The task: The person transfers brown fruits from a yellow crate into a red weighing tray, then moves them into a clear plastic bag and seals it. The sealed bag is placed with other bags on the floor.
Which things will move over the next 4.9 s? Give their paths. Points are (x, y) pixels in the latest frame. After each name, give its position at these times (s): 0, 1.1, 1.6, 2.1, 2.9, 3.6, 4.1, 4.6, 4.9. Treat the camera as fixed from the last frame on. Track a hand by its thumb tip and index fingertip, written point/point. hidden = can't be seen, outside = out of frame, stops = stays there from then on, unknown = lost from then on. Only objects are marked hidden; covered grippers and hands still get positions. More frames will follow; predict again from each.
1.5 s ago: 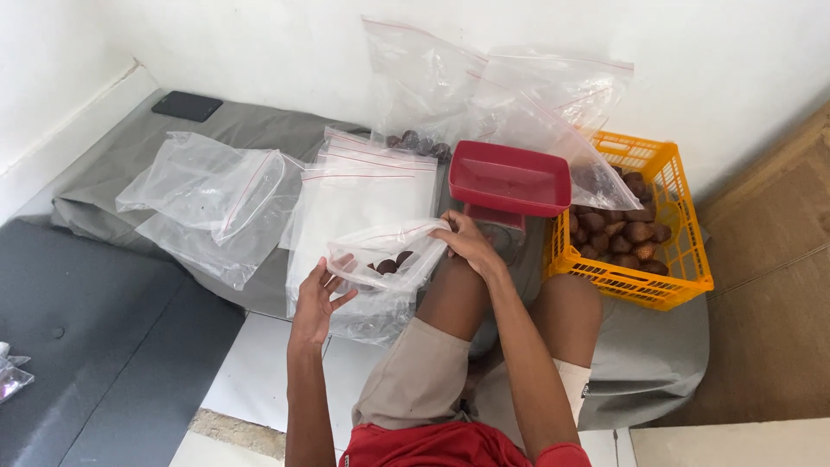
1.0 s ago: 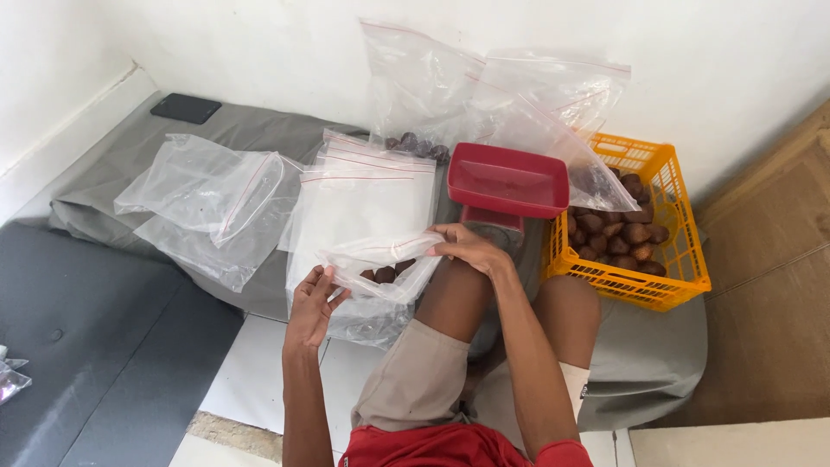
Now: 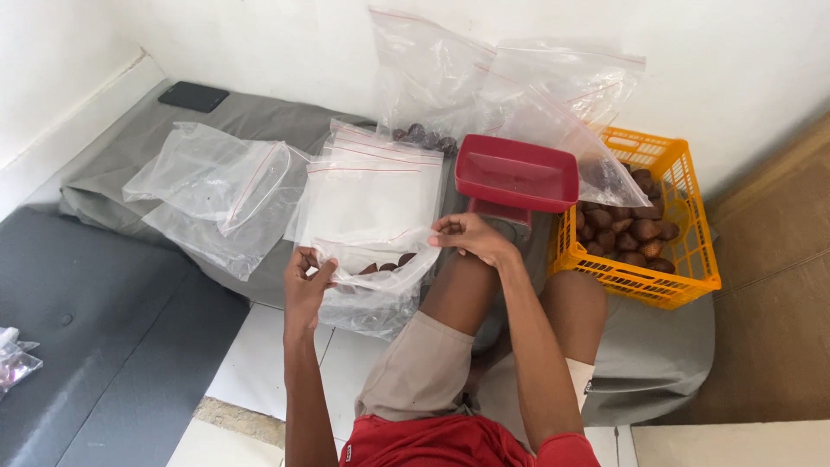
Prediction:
clear zip bag containing brown fruits: (377, 262) (381, 224) (378, 241) (388, 259) (385, 264) (385, 264) (390, 265) (390, 253) (390, 255)
left hand: (332, 260)/(321, 259) (306, 198)/(305, 189) (307, 248)/(304, 243) (325, 272)/(327, 259) (319, 274)/(316, 278) (327, 276)/(320, 278) (337, 282)/(327, 285) (317, 282)/(310, 279) (321, 279)/(311, 272)
right hand: (430, 242)/(434, 232) (469, 203)/(475, 194) (448, 231)/(451, 222) (448, 227)/(451, 226) (442, 249)/(432, 218) (446, 246)/(448, 233) (443, 239)/(457, 231) (463, 231)/(462, 216) (459, 237)/(462, 224)

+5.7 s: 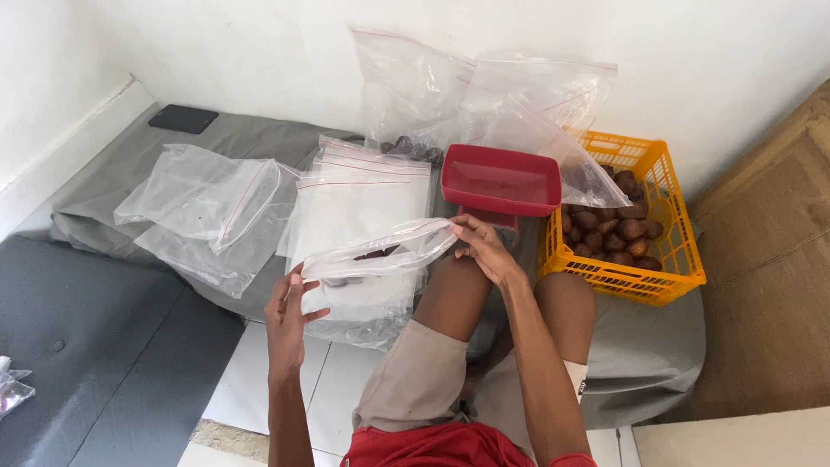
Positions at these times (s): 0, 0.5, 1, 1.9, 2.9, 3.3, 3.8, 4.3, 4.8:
clear zip bag containing brown fruits: (377, 254) (384, 265) (385, 266) (387, 273) (391, 274) (388, 272) stops
left hand: (296, 275)/(305, 266) (330, 279)/(317, 279) (339, 293)/(334, 285) (328, 309)/(342, 300) (360, 308)/(344, 310) (342, 296)/(331, 292) (308, 283)/(305, 278) (305, 288)/(296, 271) (322, 280)/(324, 279)
right hand: (452, 228)/(445, 221) (442, 240)/(453, 236) (437, 245)/(449, 235) (437, 240)/(450, 238) (439, 241)/(450, 238) (444, 240)/(453, 238) (454, 240)/(461, 237) (450, 238)/(449, 226) (455, 235)/(454, 230)

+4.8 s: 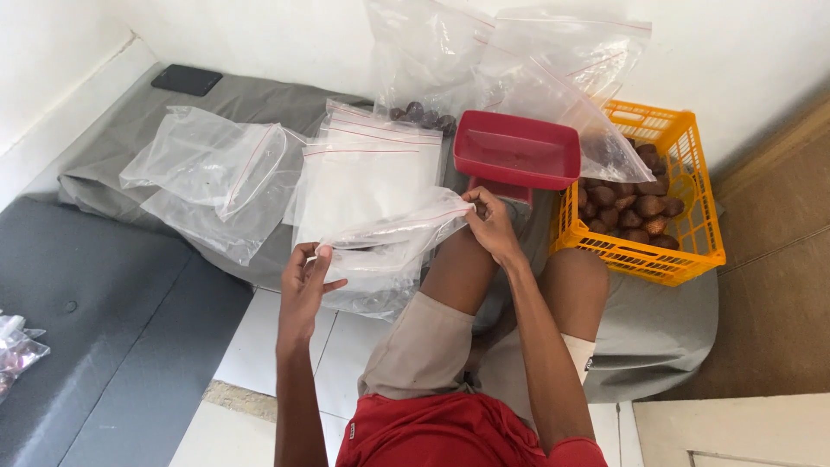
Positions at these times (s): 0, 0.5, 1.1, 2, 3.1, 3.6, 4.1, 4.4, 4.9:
clear zip bag containing brown fruits: (393, 236) (396, 239) (394, 236) (403, 238) (410, 240) (407, 244) (400, 238) (397, 234) (376, 209)
left hand: (326, 249)/(329, 248) (335, 264)/(327, 262) (315, 271)/(311, 270) (335, 267)/(324, 259) (347, 275)/(349, 262) (361, 269)/(351, 278) (325, 273)/(318, 278) (310, 266)/(305, 263) (243, 172)/(237, 163)
right hand: (464, 206)/(464, 202) (459, 213)/(465, 203) (463, 219)/(458, 204) (469, 210)/(467, 203) (464, 217)/(472, 212) (449, 224)/(462, 217) (471, 212)/(481, 209) (473, 215)/(475, 198) (481, 159)/(460, 140)

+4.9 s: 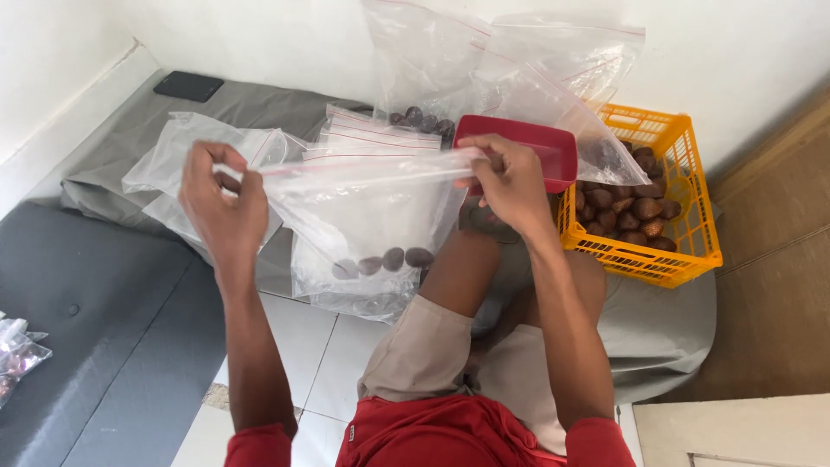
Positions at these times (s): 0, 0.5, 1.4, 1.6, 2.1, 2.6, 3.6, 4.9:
clear zip bag containing brown fruits: (373, 214) (349, 181) (391, 231) (392, 234) (395, 231) stops
left hand: (244, 179)/(238, 170) (225, 109)/(243, 102) (315, 279)/(329, 259) (343, 303)/(337, 268) (327, 259)/(334, 258) (352, 267)/(355, 266) stops
right hand: (477, 164)/(456, 146) (449, 101)/(440, 95) (502, 224)/(484, 206) (506, 221)/(493, 215) (492, 240)/(484, 211) (383, 276)/(373, 266) (369, 267)/(366, 262) (363, 269)/(362, 265)

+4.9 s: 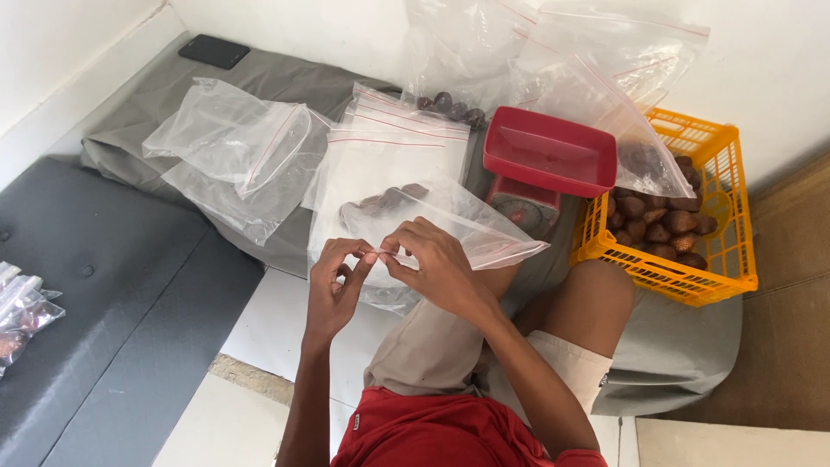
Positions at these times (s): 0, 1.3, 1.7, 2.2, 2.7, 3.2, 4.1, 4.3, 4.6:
right hand: (385, 259)/(385, 255) (401, 255)/(405, 253) (382, 254)/(386, 252) (381, 249)/(386, 247) (387, 250)/(394, 254) (390, 258)/(393, 255) (398, 247)/(399, 246) (405, 247)/(404, 247) (409, 239)/(406, 236)

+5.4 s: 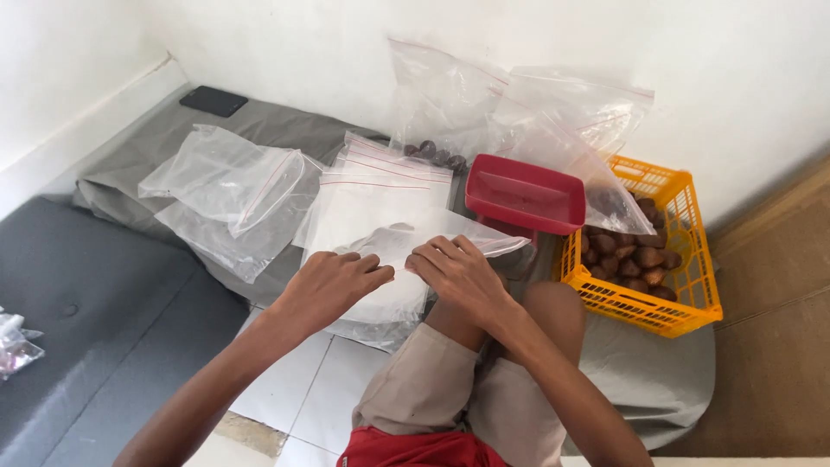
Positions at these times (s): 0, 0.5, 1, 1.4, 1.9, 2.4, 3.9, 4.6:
left hand: (355, 277)/(370, 281) (376, 272)/(376, 268) (364, 279)/(382, 279) (377, 272)/(392, 263) (382, 279)/(393, 281) (378, 284)/(393, 286) (397, 285)/(409, 282) (384, 276)/(400, 272)
right hand: (413, 262)/(412, 262) (407, 261)/(411, 259) (424, 269)/(421, 269) (420, 259)/(418, 257) (430, 271)/(430, 267) (442, 274)/(440, 271) (456, 273)/(456, 271) (472, 258)/(473, 256)

